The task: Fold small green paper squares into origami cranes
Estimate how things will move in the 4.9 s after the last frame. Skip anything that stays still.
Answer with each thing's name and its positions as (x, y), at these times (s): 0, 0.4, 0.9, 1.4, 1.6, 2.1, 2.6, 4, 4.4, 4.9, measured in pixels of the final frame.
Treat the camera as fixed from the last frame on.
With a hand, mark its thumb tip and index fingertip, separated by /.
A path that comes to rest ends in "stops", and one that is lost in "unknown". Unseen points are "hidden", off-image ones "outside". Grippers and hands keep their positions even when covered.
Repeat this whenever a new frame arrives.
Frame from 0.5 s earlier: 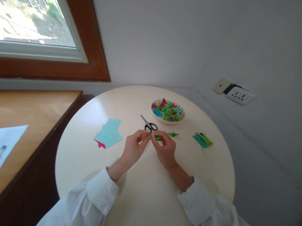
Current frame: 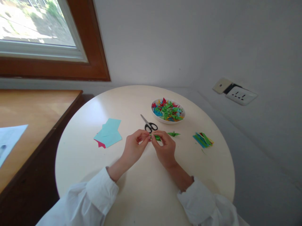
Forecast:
small green folded origami paper: (155, 137) (155, 137) (149, 131) (145, 135) (145, 134) (145, 134) (143, 137) stops
left hand: (150, 137)/(150, 136) (149, 137)/(148, 134) (146, 133)/(144, 129) (148, 135)/(149, 133) (148, 135)/(149, 134) (146, 134)/(148, 135) (147, 135)/(147, 136) (145, 136)/(144, 137) stops

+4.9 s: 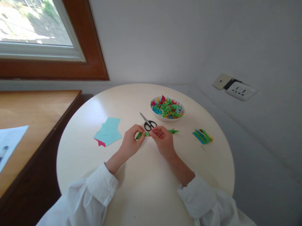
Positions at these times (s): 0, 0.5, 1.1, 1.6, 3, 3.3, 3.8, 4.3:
small green folded origami paper: (143, 134) (143, 134) (144, 134) (147, 133) (148, 131) (149, 131) (148, 129) (148, 128)
left hand: (144, 133)/(143, 134) (145, 133)/(144, 134) (146, 134)/(147, 132) (144, 134)/(146, 134) (147, 134)/(144, 131) stops
right hand: (150, 132)/(153, 131) (148, 133)/(151, 130) (149, 133)/(152, 131) (149, 133)/(151, 128) (150, 131)/(150, 133) (151, 132)/(149, 133) (150, 133)/(146, 132) (149, 132)/(146, 130)

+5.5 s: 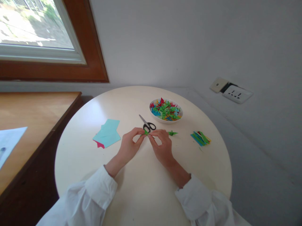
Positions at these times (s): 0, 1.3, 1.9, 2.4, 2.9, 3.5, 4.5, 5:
small green folded origami paper: (146, 133) (150, 134) (150, 135) (151, 136) stops
left hand: (144, 135)/(145, 133) (143, 133)/(145, 133) (144, 135)/(146, 136) (145, 136)/(146, 138) (147, 135)/(146, 136) (147, 135)/(146, 136) (149, 135)/(145, 134) (151, 137)/(146, 135)

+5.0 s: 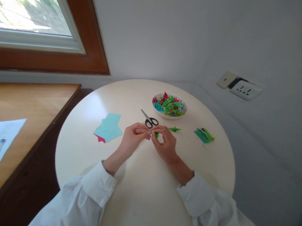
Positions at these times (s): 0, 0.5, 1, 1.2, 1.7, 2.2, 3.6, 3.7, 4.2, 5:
small green folded origami paper: (153, 133) (155, 134) (149, 128) (148, 127) (144, 130) (144, 130) (143, 131) (143, 131) (143, 130) (147, 130)
left hand: (153, 133)/(148, 130) (153, 133)/(149, 131) (147, 128)/(142, 127) (146, 128)/(142, 127) (149, 132)/(148, 130) (148, 130)/(149, 129) (146, 129)/(145, 129) (145, 129)/(145, 129) (145, 129)/(145, 128) (143, 130)/(145, 131)

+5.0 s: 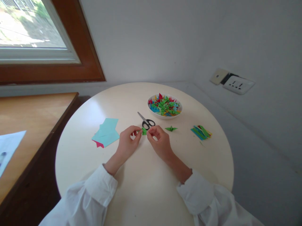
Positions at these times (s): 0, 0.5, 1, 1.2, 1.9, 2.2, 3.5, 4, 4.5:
small green folded origami paper: (144, 132) (145, 131) (146, 130) (146, 130) (146, 129) (146, 127) (146, 127) (146, 128) (148, 126)
left hand: (141, 132)/(142, 133) (144, 132)/(142, 133) (146, 132)/(143, 131) (147, 133)/(143, 132) (146, 133)/(143, 131) (146, 132)/(143, 131) (144, 131)/(138, 126) (142, 132)/(139, 127) (142, 133)/(145, 127)
right hand: (148, 133)/(148, 132) (148, 132)/(148, 131) (148, 132)/(147, 132) (148, 132)/(146, 132) (147, 133)/(142, 133) (148, 133)/(141, 132) (149, 132)/(148, 128) (152, 132)/(151, 133) (155, 129)/(153, 129)

